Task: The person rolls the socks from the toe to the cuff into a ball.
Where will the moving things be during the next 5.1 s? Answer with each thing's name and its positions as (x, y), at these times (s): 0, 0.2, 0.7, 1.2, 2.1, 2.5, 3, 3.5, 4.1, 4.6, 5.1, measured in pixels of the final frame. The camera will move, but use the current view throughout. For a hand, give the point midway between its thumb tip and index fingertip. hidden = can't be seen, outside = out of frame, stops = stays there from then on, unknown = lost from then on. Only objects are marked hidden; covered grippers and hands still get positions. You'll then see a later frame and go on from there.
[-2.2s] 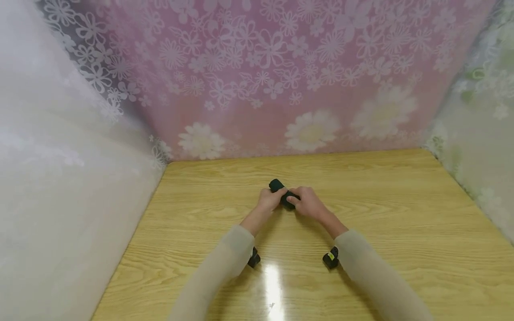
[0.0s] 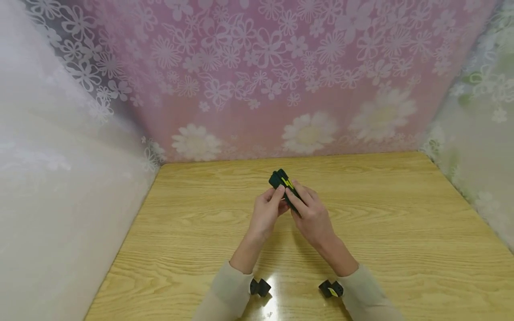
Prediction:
dark green pair of socks with yellow markings: (286, 189) (283, 189) (280, 192) (290, 199) (286, 199) (293, 210) (302, 218) (289, 203) (282, 197) (287, 198) (291, 204)
left hand: (292, 187) (291, 187) (286, 186) (298, 192) (295, 193) (302, 208) (309, 214) (294, 195) (284, 185) (288, 185) (289, 189)
right hand: (294, 197) (292, 198) (287, 209) (301, 195) (295, 197) (303, 196) (311, 201) (302, 199) (301, 203) (298, 214) (302, 218)

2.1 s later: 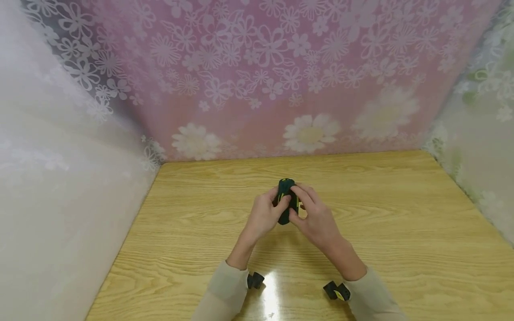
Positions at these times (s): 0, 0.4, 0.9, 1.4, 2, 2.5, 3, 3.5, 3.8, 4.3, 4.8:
dark green pair of socks with yellow markings: (287, 201) (293, 212) (303, 220) (290, 204) (283, 198) (288, 200) (292, 206) (290, 196) (289, 195) (290, 199) (296, 200)
left hand: (296, 195) (303, 210) (310, 217) (295, 197) (285, 186) (289, 187) (290, 190) (289, 189) (287, 188) (286, 192) (293, 194)
right hand: (296, 198) (305, 198) (312, 203) (303, 200) (302, 205) (299, 217) (303, 221) (306, 210) (306, 207) (314, 211) (322, 213)

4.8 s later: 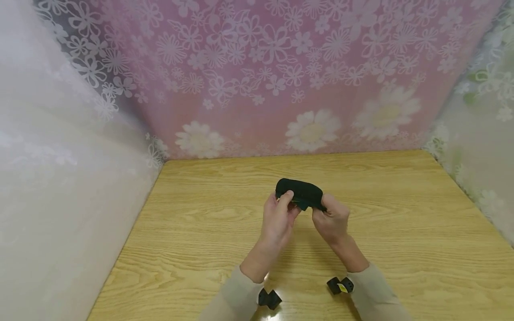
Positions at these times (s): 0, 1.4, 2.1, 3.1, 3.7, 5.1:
dark green pair of socks with yellow markings: (300, 193) (304, 194) (294, 188) (299, 179) (299, 181) (298, 193)
left hand: (297, 188) (299, 188) (297, 185) (292, 175) (287, 175) (294, 185)
right hand: (326, 206) (326, 194) (312, 194) (312, 190) (311, 194) (313, 187)

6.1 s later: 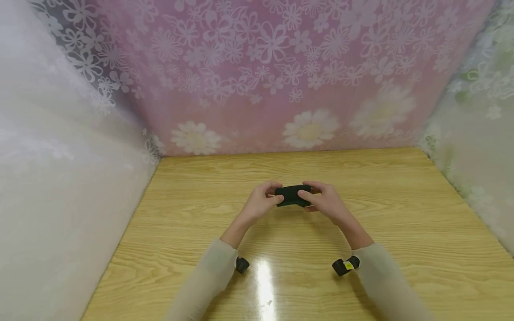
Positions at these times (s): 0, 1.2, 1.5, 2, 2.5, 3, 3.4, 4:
dark green pair of socks with yellow markings: (293, 195) (294, 185) (297, 181) (292, 180) (289, 186) (291, 184) (293, 186) (292, 195)
left hand: (289, 190) (292, 181) (293, 178) (292, 174) (291, 181) (293, 179) (291, 182) (290, 191)

